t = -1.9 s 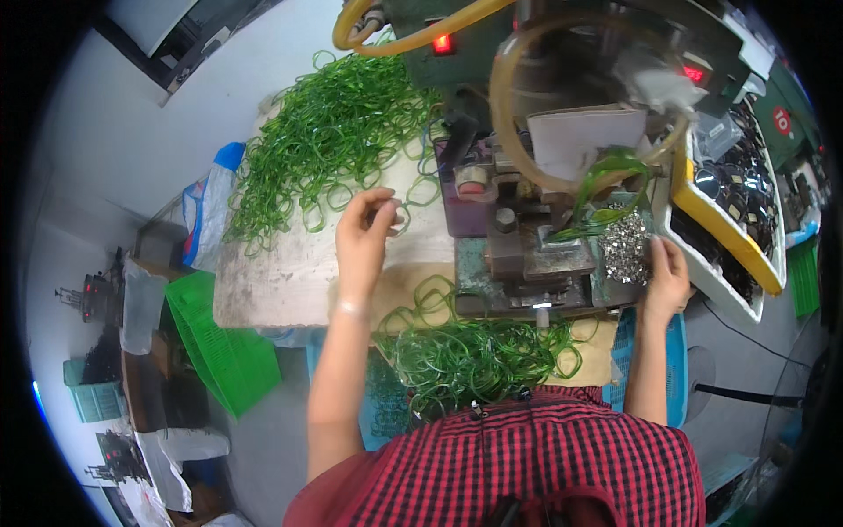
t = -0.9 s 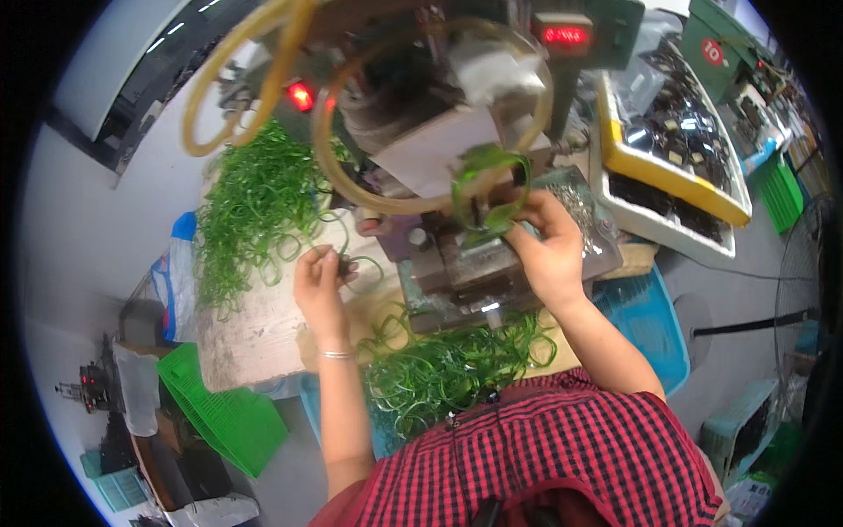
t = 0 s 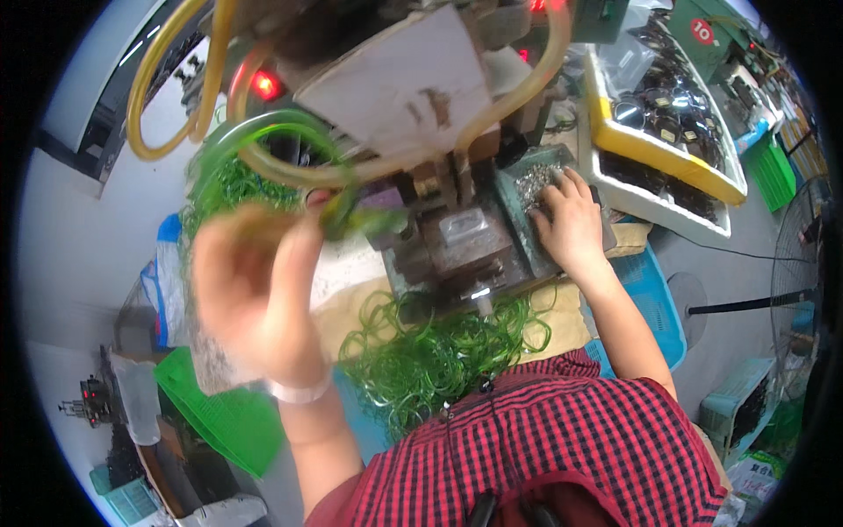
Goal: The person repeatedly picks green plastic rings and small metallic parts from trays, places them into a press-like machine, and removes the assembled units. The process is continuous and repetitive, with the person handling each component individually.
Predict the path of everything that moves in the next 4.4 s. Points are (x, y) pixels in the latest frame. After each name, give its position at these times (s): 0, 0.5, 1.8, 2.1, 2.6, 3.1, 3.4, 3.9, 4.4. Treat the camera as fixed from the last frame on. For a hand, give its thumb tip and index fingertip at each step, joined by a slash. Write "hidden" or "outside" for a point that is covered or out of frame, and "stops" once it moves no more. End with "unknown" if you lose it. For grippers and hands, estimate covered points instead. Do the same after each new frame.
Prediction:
green plastic eyeglass frame: (310, 184) (312, 185) (317, 195) (254, 248) (318, 195) (312, 208) (459, 209) (495, 169) (475, 178)
left hand: (301, 236)/(262, 223) (279, 219)/(243, 204) (283, 223)/(270, 210) (236, 277)/(220, 264) (304, 221)/(274, 217) (299, 244)/(282, 233) (444, 246)/(425, 229) (479, 212)/(463, 197) (312, 209)/(299, 196)
right hand: (548, 208)/(548, 193) (560, 183)/(558, 171) (461, 218)/(470, 180) (493, 211)/(494, 201) (458, 217)/(472, 192) (475, 228)/(484, 188) (525, 208)/(521, 191) (588, 185)/(584, 178) (558, 199)/(559, 188)

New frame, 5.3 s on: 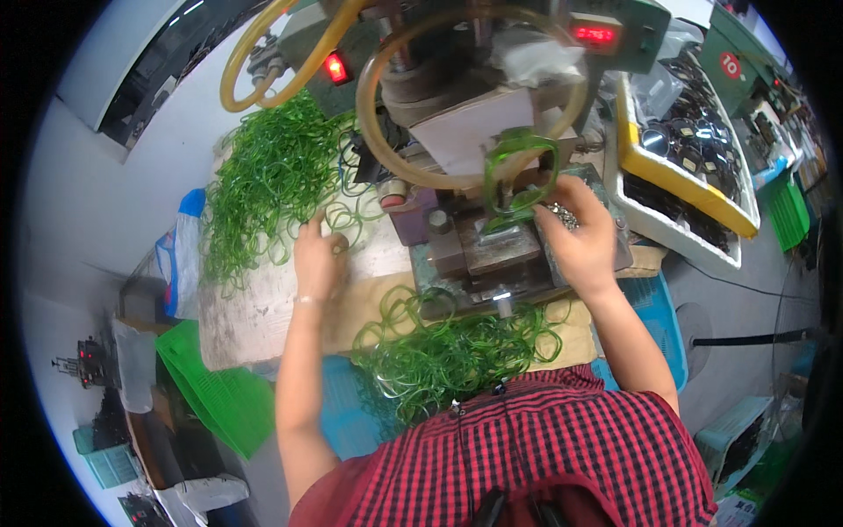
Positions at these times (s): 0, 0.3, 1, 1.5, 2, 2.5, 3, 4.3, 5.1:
green plastic eyeglass frame: (518, 182) (512, 201) hidden hidden hidden hidden hidden hidden hidden
green plastic eyeglass frame: (337, 227) (328, 231) (487, 212) (538, 173) (532, 186) (532, 186) (495, 186) hidden hidden
green plastic eyeglass frame: hidden hidden hidden hidden hidden (341, 236) (344, 234) (499, 180) (525, 184)
left hand: (339, 250)/(339, 244) (325, 255)/(319, 245) (481, 244)/(471, 227) (513, 212)/(500, 196) (331, 217)/(349, 219) (313, 231)/(321, 231) (335, 226)/(337, 227) (500, 216)/(487, 211) (377, 163)/(363, 166)
right hand: (541, 216)/(543, 187) (519, 216)/(530, 178) (589, 245)/(599, 233) (565, 220)/(562, 210) (583, 208)/(582, 201) (639, 257)/(637, 249) (525, 211)/(526, 177) (550, 200)/(552, 194) (588, 220)/(589, 210)

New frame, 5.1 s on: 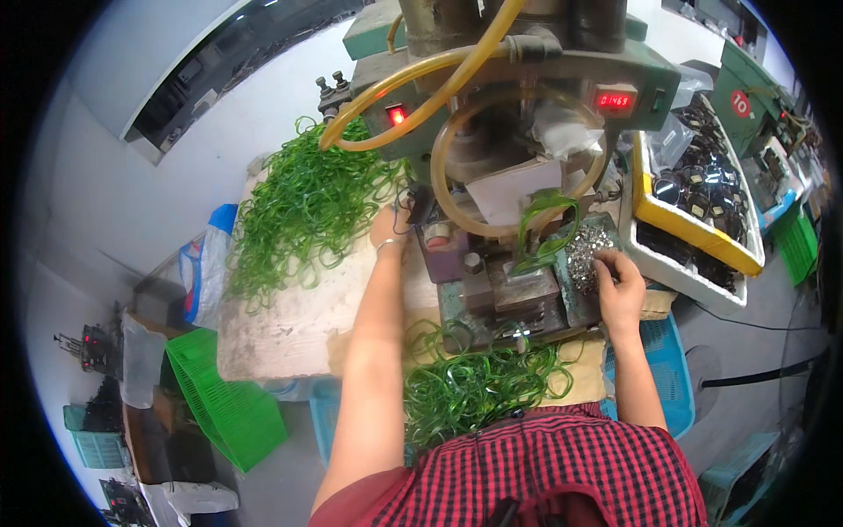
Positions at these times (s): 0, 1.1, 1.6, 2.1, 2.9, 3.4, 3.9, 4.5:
green plastic eyeglass frame: hidden (401, 235) (514, 253) (549, 225) (541, 233) (541, 233) (485, 324) hidden
green plastic eyeglass frame: hidden hidden hidden hidden hidden (362, 259) (358, 312) (526, 243)
left hand: (406, 204)/(393, 206) (378, 253)/(371, 233) (507, 283)/(504, 269) (527, 265)/(524, 254) (334, 207)/(327, 217) (350, 259)/(349, 246) (321, 264)/(348, 279) (512, 275)/(500, 261)
right hand: (600, 265)/(601, 256) (521, 263)/(528, 229) (596, 285)/(604, 281) (576, 258)/(571, 244) (618, 285)/(620, 275) (577, 271)/(578, 257) (525, 261)/(533, 228) (578, 255)/(583, 246)

